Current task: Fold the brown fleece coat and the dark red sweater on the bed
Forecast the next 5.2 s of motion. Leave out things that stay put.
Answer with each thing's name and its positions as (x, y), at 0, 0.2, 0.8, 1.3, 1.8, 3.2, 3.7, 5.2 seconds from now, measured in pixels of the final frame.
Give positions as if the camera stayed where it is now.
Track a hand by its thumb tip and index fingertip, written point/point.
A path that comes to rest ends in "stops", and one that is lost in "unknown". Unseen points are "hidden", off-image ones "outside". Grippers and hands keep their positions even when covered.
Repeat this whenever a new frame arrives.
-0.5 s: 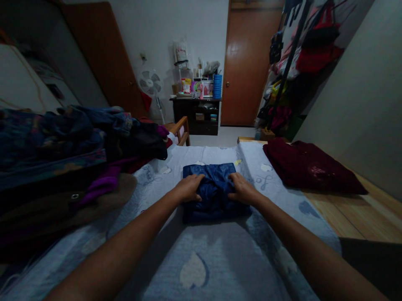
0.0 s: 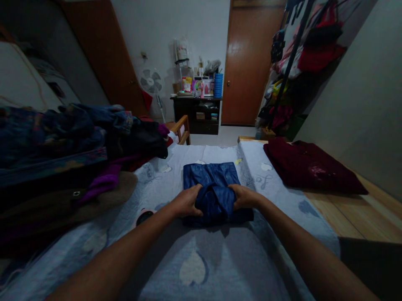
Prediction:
navy blue puffer jacket: (215, 196) (216, 197) (213, 175) (211, 163) (211, 167) (210, 186) (210, 182) (215, 210)
left hand: (202, 215)/(205, 191) (202, 212)/(204, 190) (203, 175)/(203, 159) (200, 172)/(206, 165) (198, 185)/(203, 163) (199, 165)/(202, 163) (194, 183)/(201, 169) (210, 225)/(217, 193)
right hand: (231, 212)/(226, 193) (231, 208)/(227, 194) (229, 172)/(226, 163) (226, 168)/(221, 162) (229, 183)/(224, 166) (229, 169)/(226, 168) (228, 185)/(222, 173) (234, 209)/(236, 186)

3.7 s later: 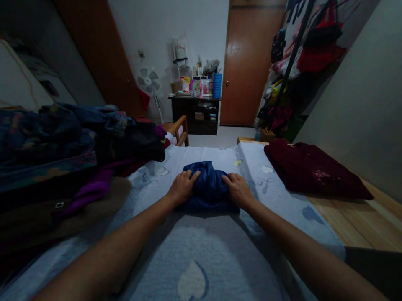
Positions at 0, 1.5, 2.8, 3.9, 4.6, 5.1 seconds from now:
navy blue puffer jacket: (209, 187) (215, 219) (204, 227) (208, 186) (213, 175) (214, 172)
left hand: (193, 188)/(200, 173) (209, 237)/(217, 199) (212, 214)/(215, 189) (198, 168)/(199, 164) (205, 168)/(209, 165) (203, 165)/(212, 167)
right hand: (228, 191)/(222, 178) (236, 218)/(237, 193) (227, 176)/(230, 172) (220, 182)/(206, 186) (223, 168)/(211, 174) unknown

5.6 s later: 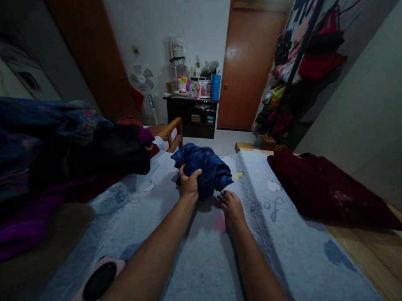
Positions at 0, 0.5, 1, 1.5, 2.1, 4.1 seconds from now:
navy blue puffer jacket: (204, 169) (202, 156) (210, 154) hidden hidden hidden
left hand: (200, 170)/(186, 164) (205, 152)/(191, 149) (210, 167)/(208, 154) (209, 211)/(208, 197) (216, 229)/(211, 206) (214, 232)/(212, 206)
right hand: (224, 189)/(224, 191) (223, 196)/(223, 195) (223, 196)/(222, 196) (221, 212)/(218, 208) (234, 202)/(230, 201) (226, 164)/(226, 164)

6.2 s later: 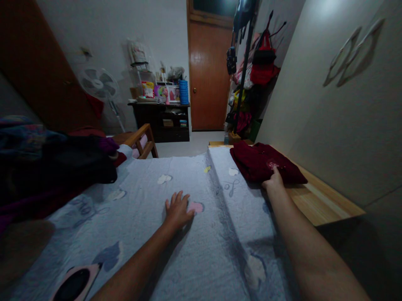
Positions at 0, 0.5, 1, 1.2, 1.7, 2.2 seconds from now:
dark red sweater: (265, 163) (265, 165) (265, 165) (267, 165) (263, 155) (170, 195)
left hand: (191, 210)/(189, 196) (246, 169)/(247, 172) (253, 170)/(251, 166) (254, 171)/(251, 161) (237, 169)/(234, 143) (138, 220)/(136, 193)
right hand: (272, 165)/(267, 164) (264, 169)/(263, 167) (289, 171)/(284, 169) (285, 173)/(283, 170) (281, 171)/(281, 164) (197, 213)/(197, 202)

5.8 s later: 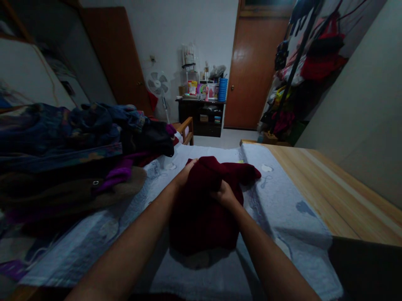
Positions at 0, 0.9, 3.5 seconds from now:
dark red sweater: (207, 203) (210, 195) (206, 187)
right hand: (208, 191)/(209, 178) (217, 186)/(218, 178) (220, 181)/(217, 174)

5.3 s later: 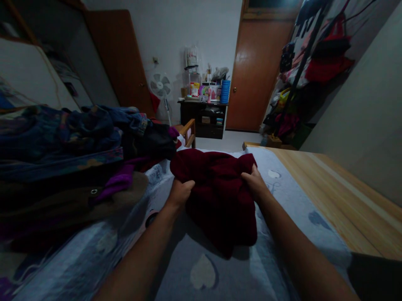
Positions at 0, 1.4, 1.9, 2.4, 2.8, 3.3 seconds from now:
dark red sweater: (219, 195) (214, 208) (211, 204) (216, 187) (216, 194) (214, 193)
left hand: (194, 183)/(196, 173) (193, 174)/(184, 163) unknown
right hand: (241, 175)/(241, 161) (247, 186)/(246, 172) (246, 176)/(245, 170) (255, 158)/(255, 146) (253, 181)/(259, 172) (252, 214)/(255, 188)

